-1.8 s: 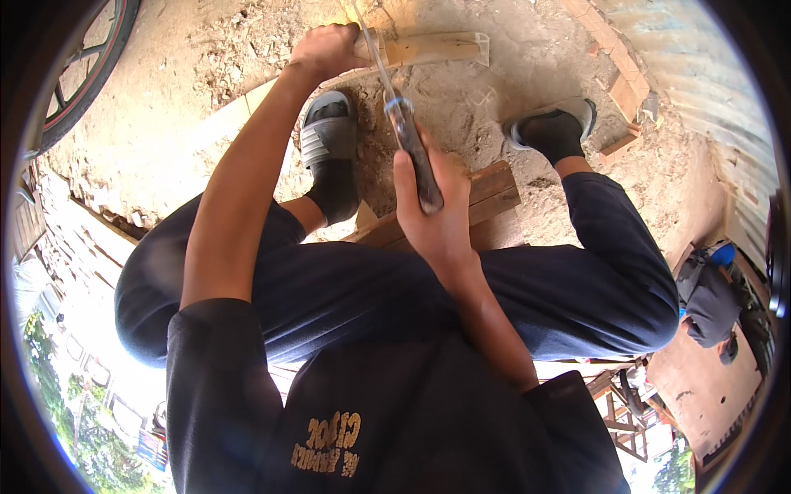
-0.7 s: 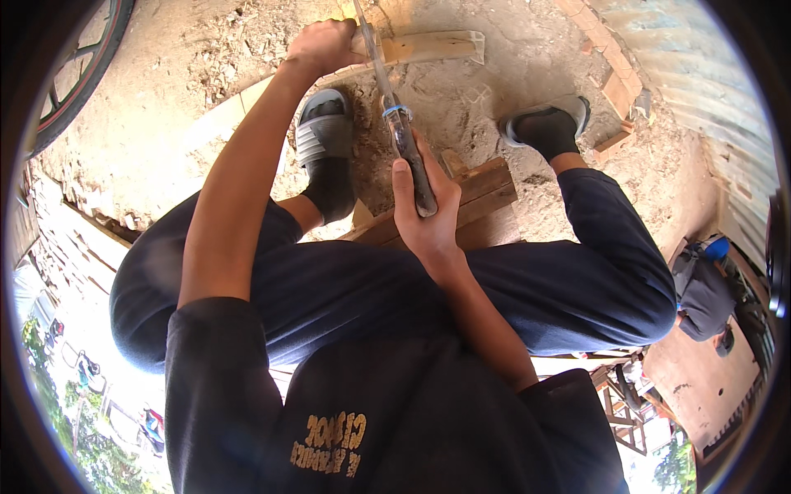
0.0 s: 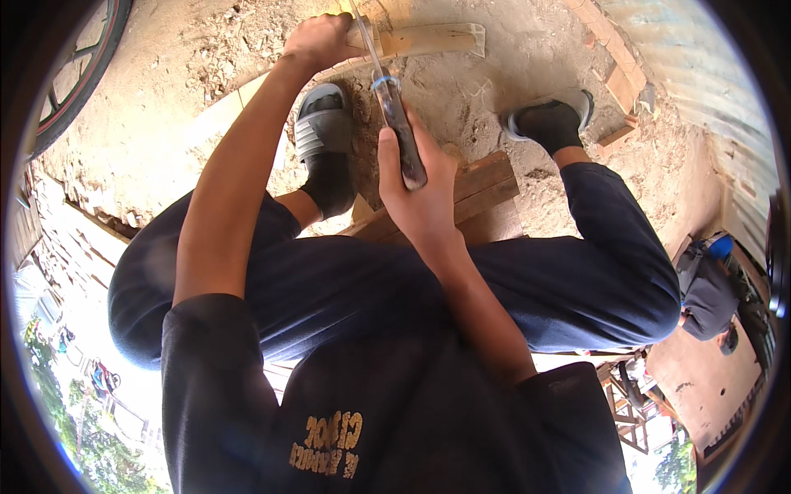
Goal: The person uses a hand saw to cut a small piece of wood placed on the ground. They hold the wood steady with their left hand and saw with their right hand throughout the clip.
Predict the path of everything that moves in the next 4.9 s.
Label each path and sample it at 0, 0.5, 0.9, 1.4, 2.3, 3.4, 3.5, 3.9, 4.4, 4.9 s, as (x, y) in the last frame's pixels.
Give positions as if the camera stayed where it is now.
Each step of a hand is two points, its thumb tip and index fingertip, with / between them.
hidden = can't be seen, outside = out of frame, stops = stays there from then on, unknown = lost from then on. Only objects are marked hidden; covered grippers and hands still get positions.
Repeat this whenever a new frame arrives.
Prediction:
hand saw with dark handle: (384, 84) (395, 121) (400, 96) (396, 86) (392, 88) (410, 101) (404, 102) (397, 98) (408, 119) (389, 92)
right hand: (386, 150)/(405, 116) (392, 164)/(406, 131) (410, 143)/(413, 114) (404, 131)/(409, 104) (399, 134)/(403, 105) (418, 155)/(423, 122) (415, 151)/(420, 119) (407, 151)/(413, 118) (410, 167)/(413, 138) (393, 142)/(400, 108)

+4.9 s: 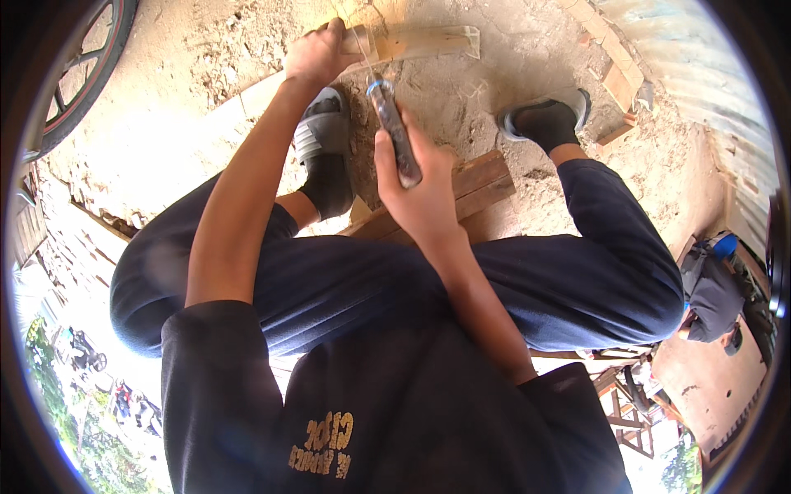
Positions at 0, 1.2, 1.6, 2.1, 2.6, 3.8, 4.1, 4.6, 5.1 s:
hand saw with dark handle: (379, 89) (387, 91) (394, 109) (398, 122) (389, 82) (401, 136) (402, 133) (389, 103) (383, 85)
right hand: (383, 137)/(391, 105) (397, 148)/(404, 119) (400, 164)/(406, 132) (399, 177)/(409, 149) (399, 154)/(408, 119) (400, 175)/(410, 142) (408, 183)/(415, 151) (401, 157)/(403, 128) (385, 133)/(391, 107)

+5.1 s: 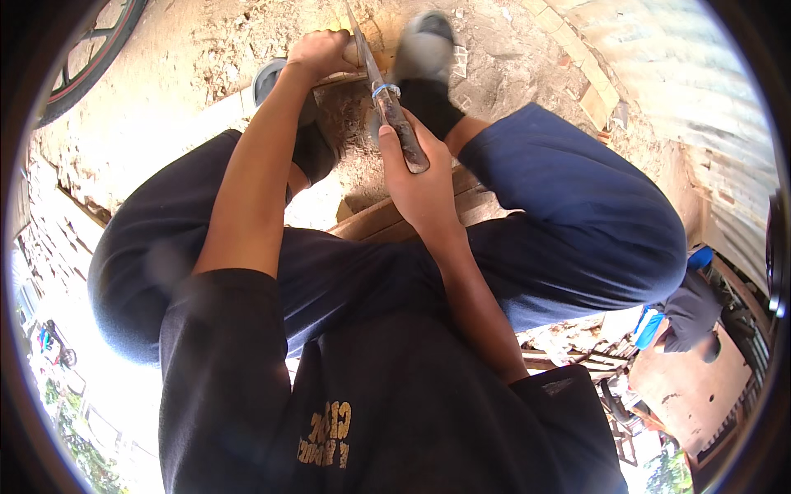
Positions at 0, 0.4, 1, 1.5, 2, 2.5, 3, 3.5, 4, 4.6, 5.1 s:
hand saw with dark handle: (383, 91) (385, 89) (398, 140) (383, 102) (387, 127) (386, 92) (382, 105) (406, 157) (413, 131) (404, 147) (411, 146)
right hand: (382, 133)/(388, 112) (387, 136)/(396, 111) (397, 186)/(407, 156) (376, 155)/(399, 112) (389, 192)/(405, 189) (385, 135)/(398, 150) (376, 151)/(385, 167) (402, 209)/(410, 218) (416, 190)/(423, 202) (412, 211)/(418, 222) (415, 219)/(422, 224)

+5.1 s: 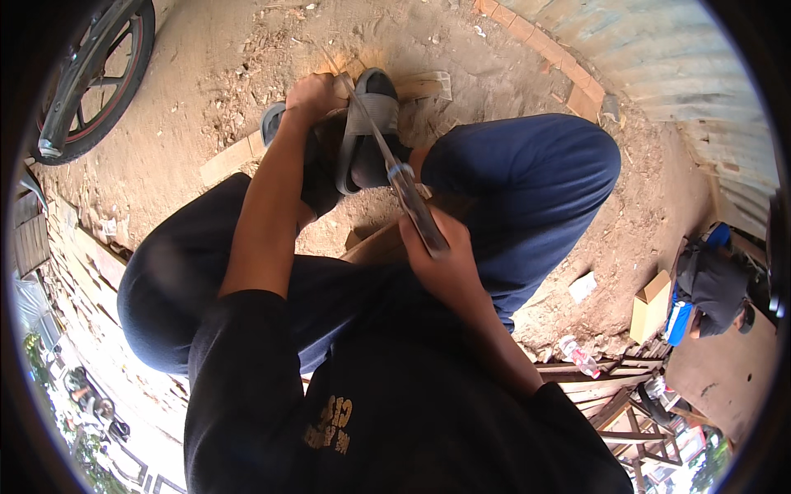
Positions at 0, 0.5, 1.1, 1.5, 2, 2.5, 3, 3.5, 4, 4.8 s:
hand saw with dark handle: (395, 168) (421, 209) (414, 186) (417, 213) (402, 163) (412, 197) (405, 170) (408, 177) (405, 178) (400, 152)
left hand: (345, 99)/(327, 85) (341, 98)/(325, 84) (343, 99)/(322, 84) (344, 97)/(319, 78) (337, 97)/(322, 79) (334, 97)/(319, 78) (336, 98)/(316, 78) (338, 97)/(317, 79) (334, 94)/(318, 70) (331, 103)/(316, 77)
right hand: (408, 235)/(415, 239) (427, 265)/(434, 268) (431, 249)/(458, 205) (426, 272)/(435, 227) (415, 239)/(423, 195) (421, 255)/(428, 208) (415, 244)/(423, 200) (417, 240)/(426, 193) (417, 241)/(424, 196) (411, 220)/(419, 178)

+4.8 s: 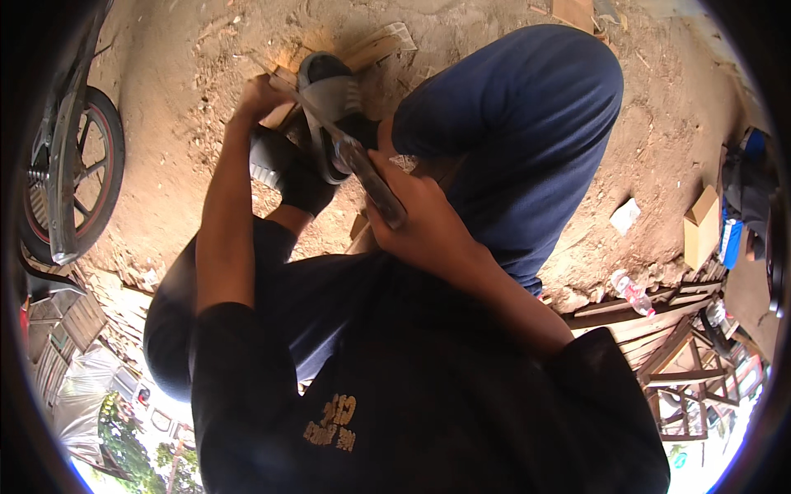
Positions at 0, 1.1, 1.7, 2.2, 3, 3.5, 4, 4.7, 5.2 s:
hand saw with dark handle: (344, 143) (360, 166) (335, 142) (377, 200) (375, 178) (392, 216) (369, 184) (352, 165) (374, 185)
left hand: (292, 100)/(269, 81) (288, 90)/(268, 80) (286, 100)/(269, 89) (291, 97)/(267, 79) (303, 86)/(279, 78) (301, 87)/(278, 77) (298, 86)/(275, 78) (295, 88)/(269, 78) (293, 90)/(268, 77)
right hand: (379, 211)/(375, 162) (393, 237)/(387, 176) (373, 216)/(371, 160) (403, 264)/(399, 201) (416, 248)/(411, 197) (424, 270)/(413, 216) (412, 254)/(404, 200) (397, 240)/(391, 190) (400, 242)/(395, 189)

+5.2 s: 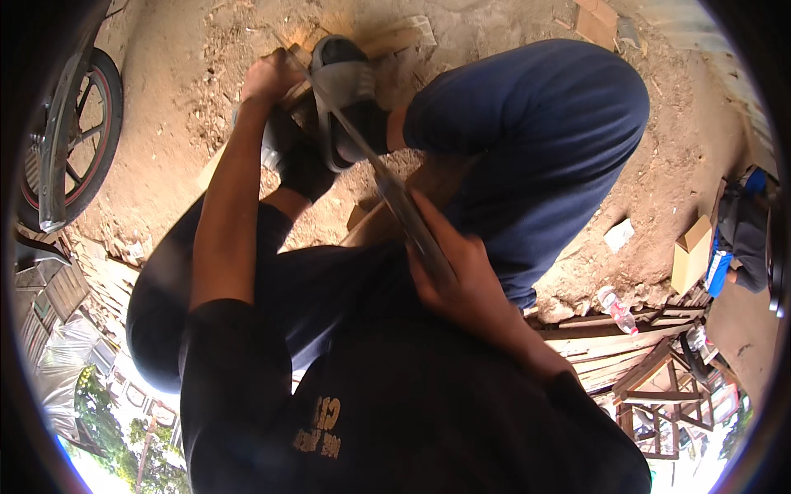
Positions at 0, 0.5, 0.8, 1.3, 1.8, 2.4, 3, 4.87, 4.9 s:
hand saw with dark handle: (386, 179) (363, 152) (380, 181) (389, 182) (410, 198) (421, 225) (399, 204) (370, 190) (381, 202)
small piece of wood: (298, 59) (293, 59) (291, 58) (305, 62) (308, 51) (310, 52) (310, 54) (320, 63) (324, 59)
left hand: (305, 71)/(280, 55) (304, 69)/(279, 54) (307, 71)/(280, 57) (314, 71)/(287, 61) (314, 65)/(289, 60) (316, 67)/(296, 63) (315, 75)/(294, 55) (297, 54)/(297, 69) (297, 52)/(298, 67)
right hand: (406, 240)/(407, 185) (394, 230)/(394, 178) (408, 248)/(409, 192) (422, 252)/(425, 197) (446, 270)/(445, 211) (447, 283)/(452, 225) (426, 262)/(424, 207) (402, 254)/(401, 199) (406, 262)/(406, 210)

